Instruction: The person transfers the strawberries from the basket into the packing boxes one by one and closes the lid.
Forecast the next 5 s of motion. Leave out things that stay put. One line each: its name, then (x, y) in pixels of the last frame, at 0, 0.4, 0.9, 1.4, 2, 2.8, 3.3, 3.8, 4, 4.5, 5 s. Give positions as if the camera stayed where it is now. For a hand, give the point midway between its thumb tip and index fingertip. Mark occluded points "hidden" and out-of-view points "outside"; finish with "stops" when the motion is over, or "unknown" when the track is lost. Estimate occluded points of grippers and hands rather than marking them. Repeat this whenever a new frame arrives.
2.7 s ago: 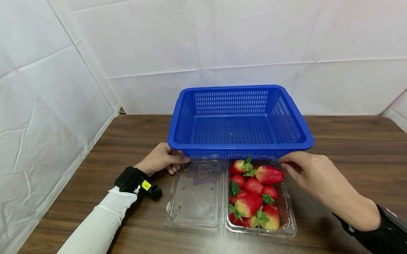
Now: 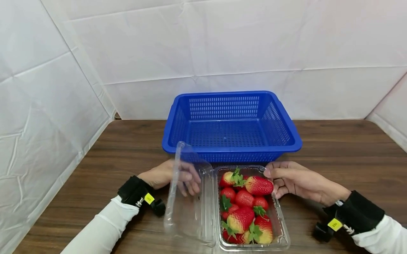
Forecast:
clear plastic clamshell box of strawberries: (233, 202) (243, 204) (244, 202) (243, 204) (242, 205) (241, 206) stops
left hand: (198, 178) (208, 174) (213, 173) stops
right hand: (268, 173) (267, 174) (266, 175) (263, 175) (263, 172) (262, 171) (261, 173) stops

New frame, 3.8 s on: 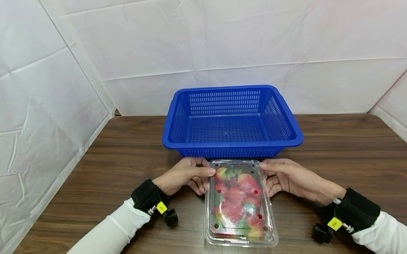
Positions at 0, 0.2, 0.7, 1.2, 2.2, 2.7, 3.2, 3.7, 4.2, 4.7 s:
clear plastic clamshell box of strawberries: (239, 202) (239, 203) (238, 203) (238, 202) (232, 205) (232, 207) (222, 210) (225, 210) (233, 203) (239, 202)
left hand: (214, 171) (214, 171) (213, 171) (213, 171) (214, 170) (213, 179) (216, 173) (216, 174) (215, 175) (211, 176)
right hand: (261, 169) (261, 169) (258, 169) (258, 169) (259, 172) (261, 173) (254, 176) (255, 181) (261, 174) (267, 175)

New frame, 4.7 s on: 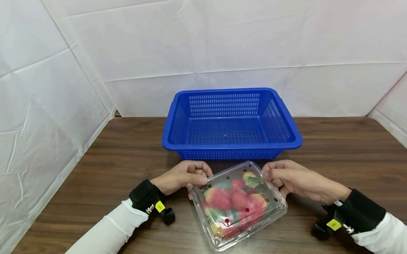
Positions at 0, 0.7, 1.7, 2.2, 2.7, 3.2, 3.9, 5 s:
clear plastic clamshell box of strawberries: (238, 204) (239, 195) (238, 190) stops
left hand: (210, 177) (202, 197) (201, 192) (205, 196) stops
right hand: (266, 176) (270, 176) (280, 193) (277, 196) stops

